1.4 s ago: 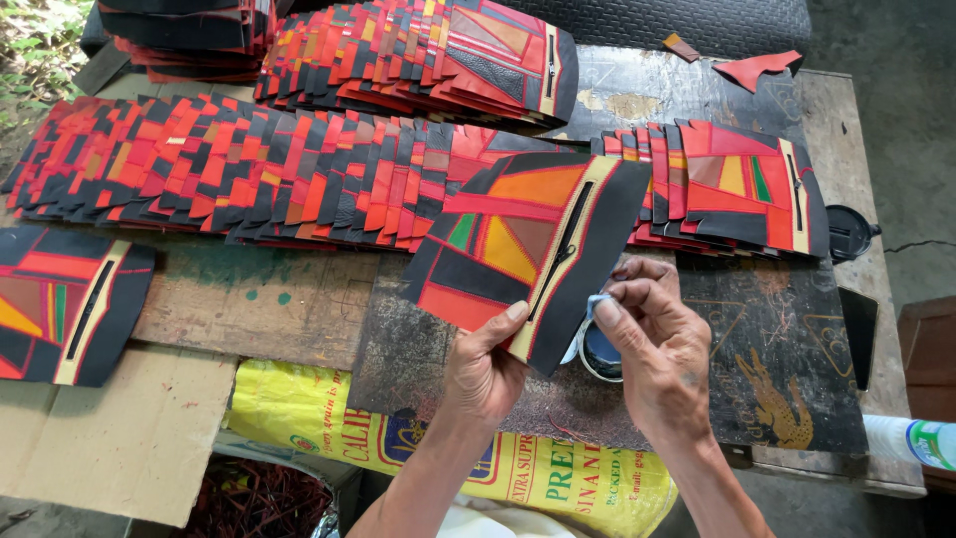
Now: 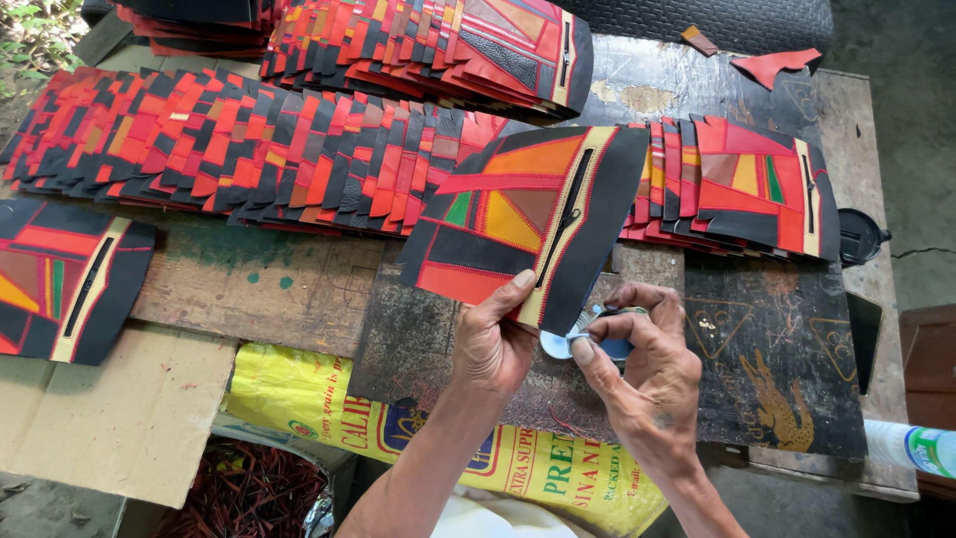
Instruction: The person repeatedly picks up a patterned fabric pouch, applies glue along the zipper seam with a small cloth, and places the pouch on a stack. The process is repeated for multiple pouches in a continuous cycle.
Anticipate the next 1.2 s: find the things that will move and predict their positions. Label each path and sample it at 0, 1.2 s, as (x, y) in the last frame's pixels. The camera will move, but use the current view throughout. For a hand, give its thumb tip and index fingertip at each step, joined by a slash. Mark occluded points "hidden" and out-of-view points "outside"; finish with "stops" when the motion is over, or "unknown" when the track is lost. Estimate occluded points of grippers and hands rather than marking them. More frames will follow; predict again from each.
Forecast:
patchwork zipper pouch with orange band and green triangle: (526, 224) (528, 253)
small blue-white glue cloth: (575, 338) (607, 295)
left hand: (518, 277)/(512, 256) (522, 302)/(514, 268)
right hand: (573, 351)/(586, 339) (611, 301)/(616, 297)

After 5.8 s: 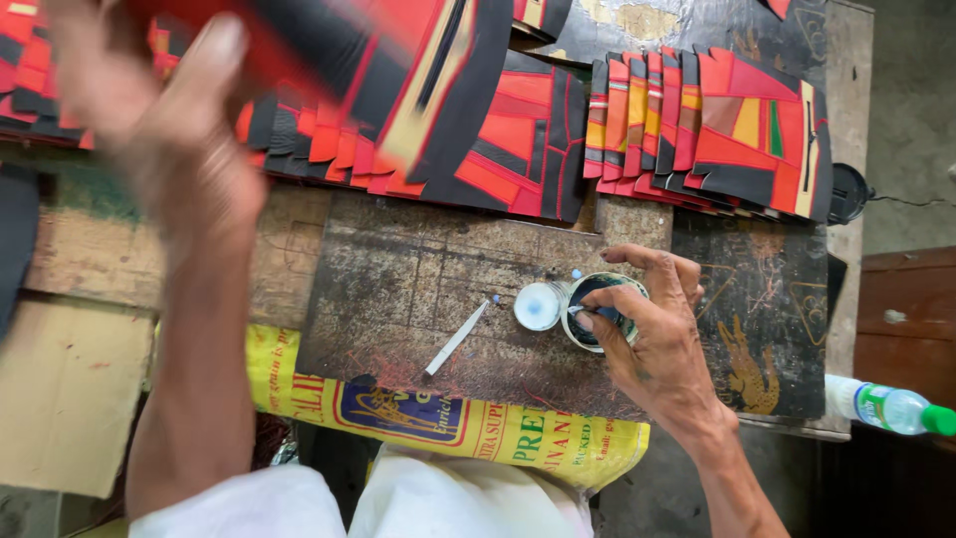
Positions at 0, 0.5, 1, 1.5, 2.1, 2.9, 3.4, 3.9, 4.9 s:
patchwork zipper pouch with ochre triangle and white-green stripes: hidden (315, 291) (276, 295) (344, 283) (453, 227) (458, 208) (474, 236) (471, 269) (472, 281)
small blue-white glue cloth: (575, 311) (608, 303) (643, 294) (625, 306) (553, 312) (533, 339) (571, 300) (591, 283) (624, 262)
right hand: (581, 324)/(586, 308) (549, 334)/(543, 322) (638, 306)/(652, 292) (630, 313)/(637, 303) (567, 319)/(561, 312) (539, 355)/(538, 345) (581, 311)/(575, 303) (604, 293)/(600, 285) (634, 272)/(625, 256)

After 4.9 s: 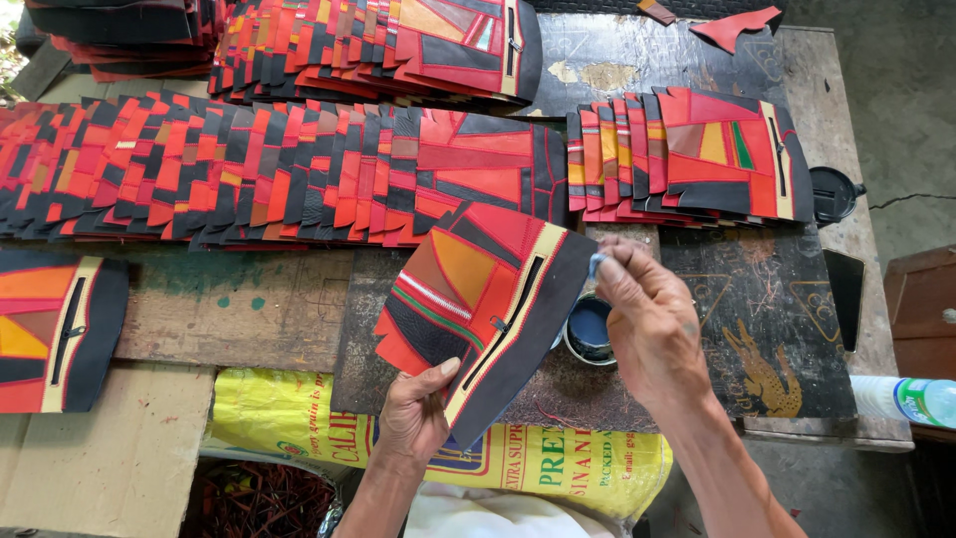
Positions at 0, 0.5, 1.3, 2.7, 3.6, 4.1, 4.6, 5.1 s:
patchwork zipper pouch with ochre triangle and white-green stripes: (482, 311) (482, 288) (488, 310) (15, 315) (37, 326) stops
patchwork zipper pouch with yellow, brown and green triangles: (469, 45) (469, 45) (469, 45) (469, 45) (469, 45) outside (353, 308) (349, 317)
small blue-white glue cloth: (597, 265) (550, 333) (609, 252) (672, 252) (602, 256) (618, 260) (552, 313) hidden
left hand: (447, 362)/(457, 335) (451, 341)/(468, 334) (448, 361)/(453, 324) outside (432, 54)/(399, 42) outside/(376, 1) (264, 339)/(257, 326) (326, 359)/(318, 328)
right hand: (607, 272)/(598, 260) (560, 336)/(561, 330) (621, 258)/(617, 248) (655, 220)/(652, 223) (603, 256)/(614, 256) (616, 263)/(628, 259) (563, 319)/(558, 313) (567, 331)/(549, 327)

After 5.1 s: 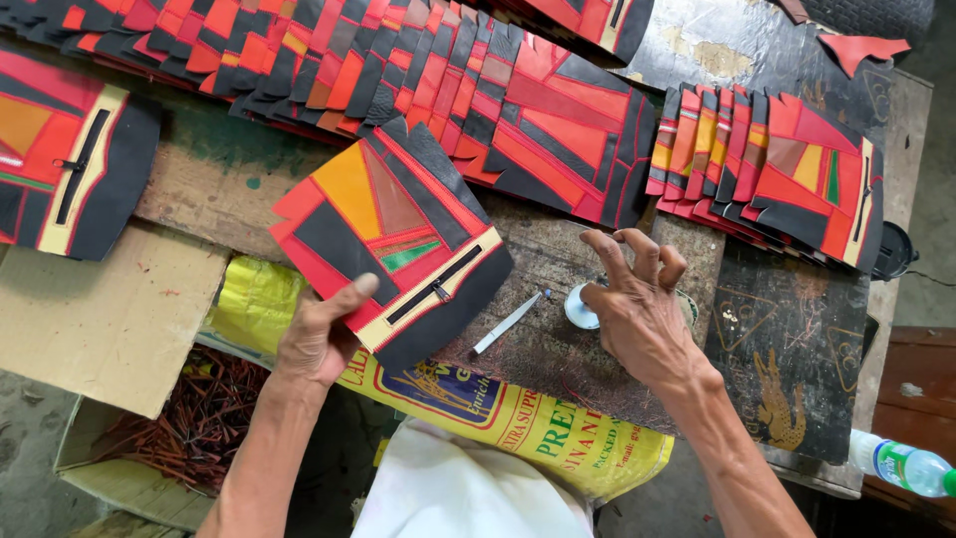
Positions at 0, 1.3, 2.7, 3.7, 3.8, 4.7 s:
patchwork zipper pouch with yellow, brown and green triangles: (391, 242) (535, 211) (533, 273) (537, 271) (537, 268) (541, 236)
small blue-white glue cloth: hidden (623, 300) (695, 247) (696, 254) (682, 266) (649, 297)
left hand: (366, 281)/(358, 244) (518, 269)/(531, 260) (493, 321)/(510, 317) (503, 320)/(516, 293) (506, 317)/(518, 290) (521, 288)/(529, 272)
right hand: (615, 320)/(600, 311) (630, 313)/(625, 304) (708, 258)/(703, 238) (714, 264)/(711, 249) (698, 275)/(696, 262) (653, 311)/(647, 305)

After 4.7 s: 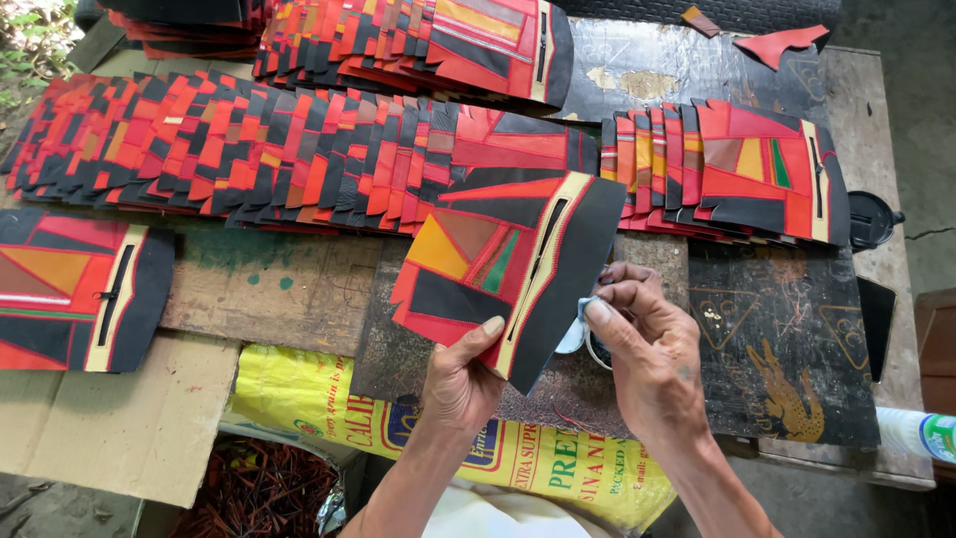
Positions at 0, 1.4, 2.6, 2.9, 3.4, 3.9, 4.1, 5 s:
patchwork zipper pouch with yellow, brown and green triangles: (508, 272) (70, 279) (87, 294) stops
patchwork zipper pouch with parallel brown, yellow and white stripes: (499, 42) (499, 42) (499, 42) outside (364, 282) (356, 300) (357, 307) (503, 274)
small blue-white glue cloth: (586, 308) (664, 283) (600, 293) (602, 282) (592, 300) hidden hidden (608, 261)
left hand: (488, 323)/(494, 307) (76, 312)/(31, 296) (468, 49)/(435, 35) outside (288, 273)/(291, 257) (330, 349)/(327, 323) (351, 363)/(347, 343) (473, 336)/(482, 312)
right hand: (589, 319)/(588, 315) (667, 277)/(680, 278) (603, 303)/(615, 291) (615, 296)/(620, 285) (605, 317)/(600, 303) (590, 336)/(572, 331) (586, 337)/(572, 329) (618, 266)/(614, 263)

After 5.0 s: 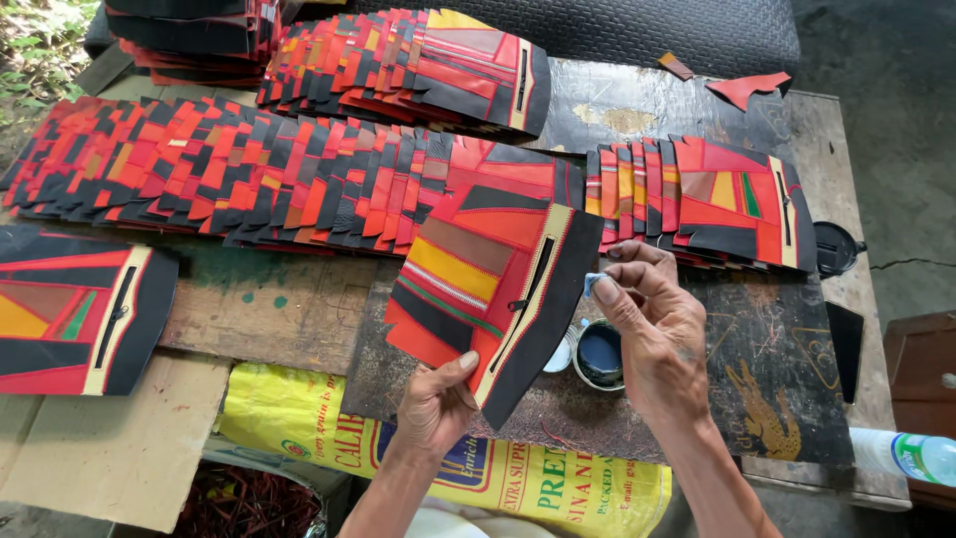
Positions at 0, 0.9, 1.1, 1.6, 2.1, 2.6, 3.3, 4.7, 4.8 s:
patchwork zipper pouch with parallel brown, yellow and white stripes: (493, 296) (495, 314) (498, 302) (504, 287) (505, 261) (504, 248) (498, 249) (361, 262) (148, 229)
small blue-white glue cloth: (593, 282) (620, 269) (601, 286) (583, 318) (584, 312) (564, 345) (565, 342) (661, 269) (666, 274)
left hand: (463, 357)/(472, 333) (460, 367)/(467, 335) (464, 359)/(469, 339) (474, 348)/(471, 330) (489, 326)/(493, 325) (493, 310)/(492, 290) (488, 313)/(487, 295) (324, 351)/(316, 314) (166, 340)/(136, 309)
right hand: (602, 287)/(599, 284) (633, 277)/(627, 270) (612, 294)/(608, 291) (594, 317)/(593, 316) (587, 324)/(585, 320) (566, 351)/(575, 344) (563, 349)/(577, 341) (677, 276)/(682, 261) (674, 280)/(679, 271)

